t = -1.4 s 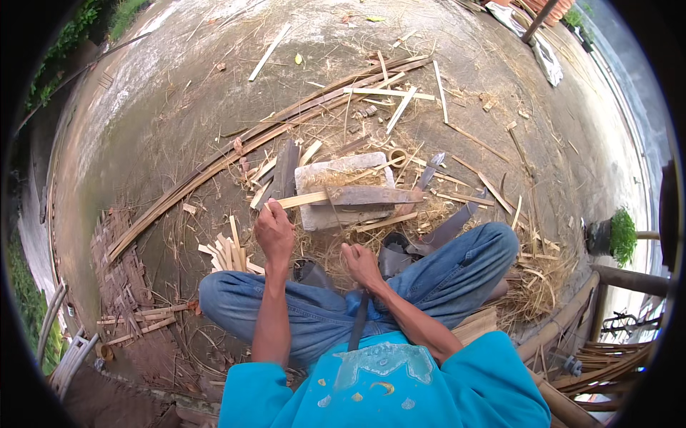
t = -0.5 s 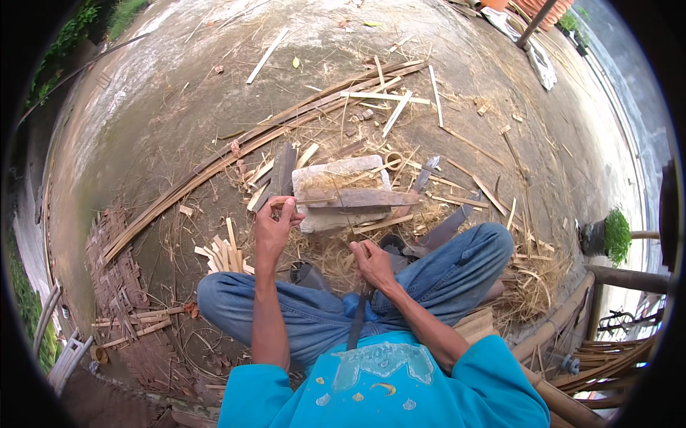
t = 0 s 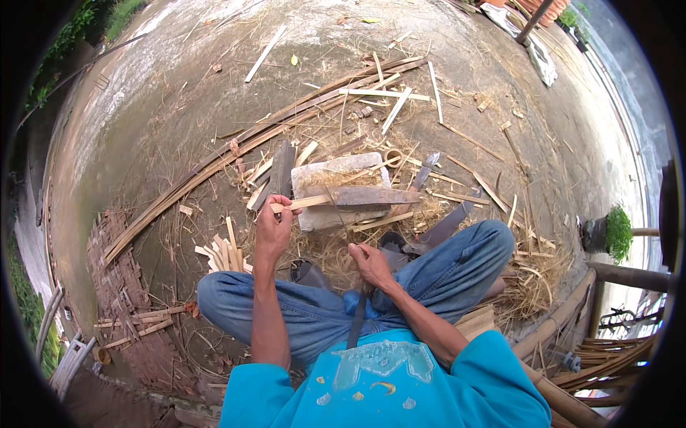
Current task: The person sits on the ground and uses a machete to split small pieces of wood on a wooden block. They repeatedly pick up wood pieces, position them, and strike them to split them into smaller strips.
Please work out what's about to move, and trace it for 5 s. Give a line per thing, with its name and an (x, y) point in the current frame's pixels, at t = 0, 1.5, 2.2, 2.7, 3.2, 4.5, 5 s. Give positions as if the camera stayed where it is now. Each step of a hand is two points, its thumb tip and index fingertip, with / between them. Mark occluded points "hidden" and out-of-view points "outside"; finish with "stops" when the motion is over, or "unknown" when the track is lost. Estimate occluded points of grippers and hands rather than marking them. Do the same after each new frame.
machete: (344, 225) (337, 231) (341, 229) (319, 228) (337, 223) (412, 188) (406, 191)
pale shaved bamboo strip: (301, 203) (299, 207) (295, 203) (298, 202) (295, 202) (357, 200) (346, 201)
left hand: (286, 206)/(288, 203) (281, 205)/(284, 204) (273, 202)/(279, 203) (278, 202)/(282, 202) (279, 198)/(284, 199) (344, 217)/(354, 204) (335, 215)/(345, 210)
right hand: (352, 246)/(355, 257) (339, 258)/(347, 264) (346, 256)/(353, 269) (328, 250)/(340, 260) (345, 249)/(354, 258) (401, 205)/(405, 205) (401, 209)/(403, 211)

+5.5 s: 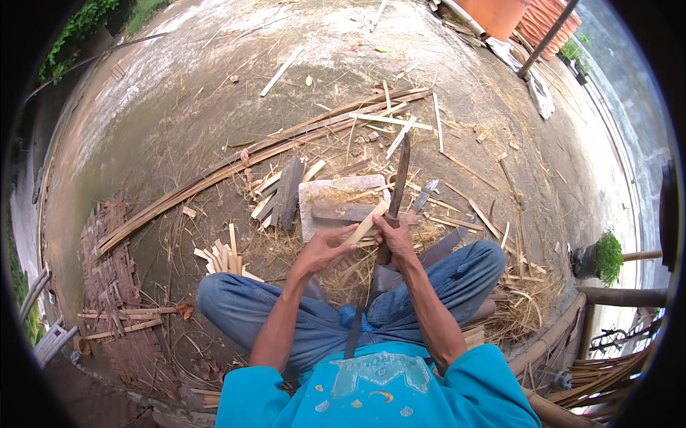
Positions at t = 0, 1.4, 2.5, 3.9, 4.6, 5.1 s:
machete: (397, 197) (412, 239) (447, 228) (350, 281) (373, 286) (393, 267)
left hand: (356, 244)/(358, 227) (222, 274)/(219, 277) (285, 233)/(281, 226) (293, 243)/(292, 237) (298, 247)/(296, 240) (322, 256)/(321, 251)
right hand: (375, 215)/(378, 220) (390, 247)/(389, 251) (428, 225)/(428, 226) (356, 301)/(360, 305) (374, 298)/(372, 302) (385, 292)/(389, 282)

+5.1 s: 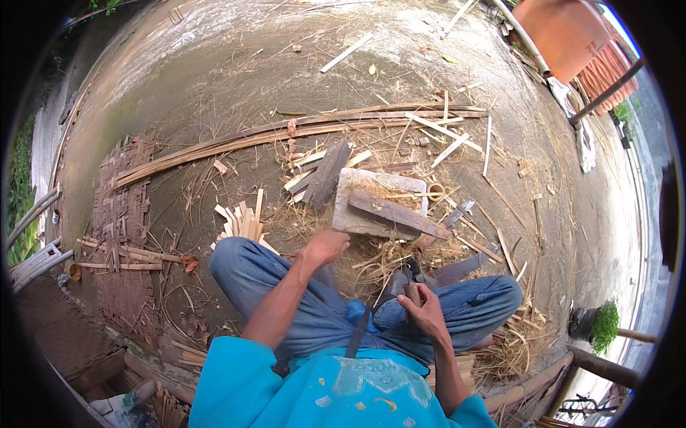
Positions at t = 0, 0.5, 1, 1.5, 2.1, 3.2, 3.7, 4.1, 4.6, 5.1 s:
machete: (414, 275) (406, 247) (410, 252) (415, 247) (415, 251) (410, 242) (404, 246) (404, 241) (428, 244) (424, 247)
dark gray bamboo slat: hidden hidden hidden hidden hidden (336, 173) (336, 173) (328, 170) (340, 171) (313, 165)
left hand: (347, 245)/(346, 240) (360, 249)/(360, 240) (228, 234)/(217, 235) (271, 254)/(229, 249) (273, 239)/(226, 233) (300, 172)/(299, 170) (329, 209)/(314, 204) (329, 198)/(320, 203) (344, 206)/(334, 208) (311, 193)/(307, 191)
right hand: (400, 298)/(406, 289) (393, 269)/(402, 266) (399, 269)/(408, 264) (404, 268)/(414, 263) (403, 269)/(413, 264) (397, 266)/(406, 262) (393, 266)/(403, 260) (393, 263)/(402, 258) (414, 259)/(413, 262) (410, 263)/(411, 266)

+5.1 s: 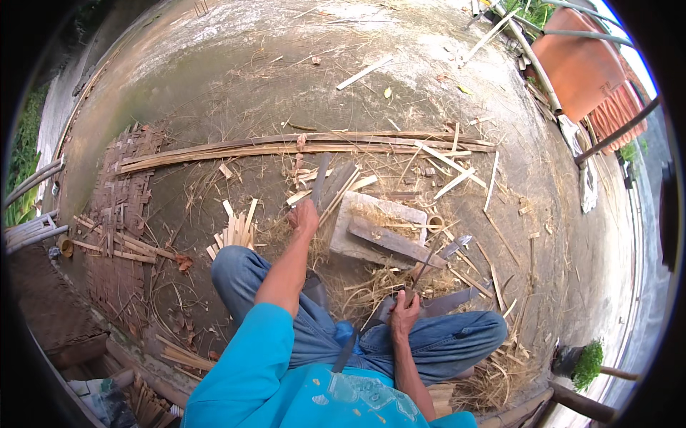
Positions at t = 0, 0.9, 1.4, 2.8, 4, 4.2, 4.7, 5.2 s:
machete: (418, 277) (423, 261) (413, 257) (360, 243) (355, 246) (352, 243) (360, 251) (375, 270)
gray-green bamboo slat: (338, 187) (355, 183) (397, 253) (362, 233) (363, 224) stops
left hand: (314, 210)/(310, 207) (345, 210)/(344, 213) (375, 277)/(372, 267) (349, 228)/(350, 220) (347, 217)/(342, 210) (345, 215)/(341, 208) (345, 217)/(341, 214) (349, 207)/(344, 196)
right hand: (402, 291)/(403, 294) (406, 275)/(406, 276) (390, 268)/(394, 265) (359, 274)/(355, 285) (353, 273)/(349, 282) (352, 268)/(354, 277) (358, 275)/(359, 284) (376, 284)/(362, 293)

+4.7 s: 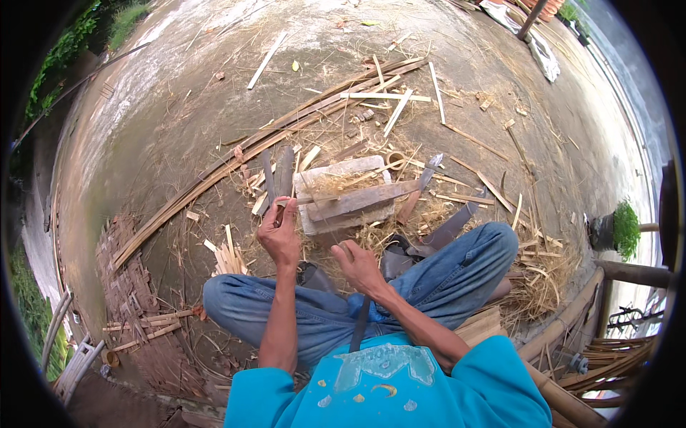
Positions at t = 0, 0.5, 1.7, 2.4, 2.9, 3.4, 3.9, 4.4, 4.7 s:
machete: (327, 225) (357, 234) (389, 197) (405, 177) (364, 151) (360, 209) (337, 203) stops
gray-green bamboo slat: (312, 198) (313, 195) (342, 215) (350, 225) (331, 198) (322, 198) (327, 199) stops
left hand: (292, 202)/(289, 202) (291, 192)/(285, 184) (348, 238)/(349, 234) (358, 254)/(348, 225) (334, 190)/(337, 173) (329, 195)/(322, 179) (333, 201)/(330, 190) stops
right hand: (335, 249)/(343, 255) (363, 246)/(356, 261) (395, 215)/(398, 213) (390, 192)/(389, 199) (349, 187)/(354, 164) (351, 222)/(349, 215) (343, 204)/(337, 229) (341, 203)/(337, 231) (341, 210)/(334, 197)

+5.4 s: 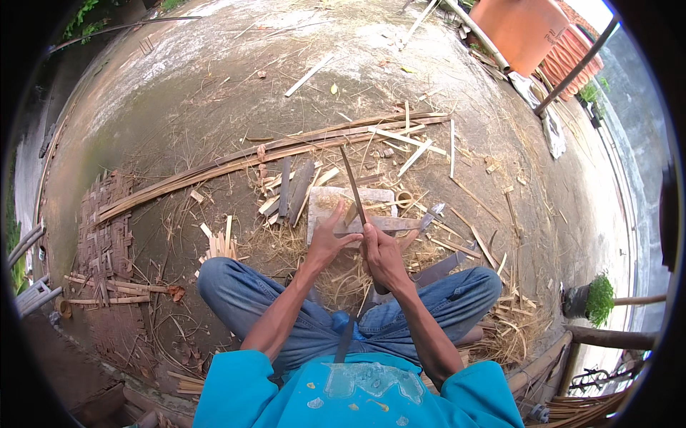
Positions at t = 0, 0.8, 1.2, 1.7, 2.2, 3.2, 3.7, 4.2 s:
machete: (362, 217) (369, 212) (365, 213) (369, 211) (363, 227) (377, 227) (370, 224) (369, 223)
gray-green bamboo slat: (352, 214) (358, 213) (357, 212) (366, 204) (375, 186) (357, 214) stops
left hand: (357, 222)/(343, 193) (408, 120)/(400, 91) (360, 161)/(353, 159) (382, 203)/(369, 193) (384, 202)/(374, 189) (362, 218)/(358, 201) stops
right hand: (365, 220)/(361, 203) (375, 225)/(369, 209) (363, 238)/(369, 218) (365, 233)/(370, 227) (364, 243)/(371, 244) (383, 227)/(369, 247) (376, 225)/(364, 245) (376, 224)/(358, 236)

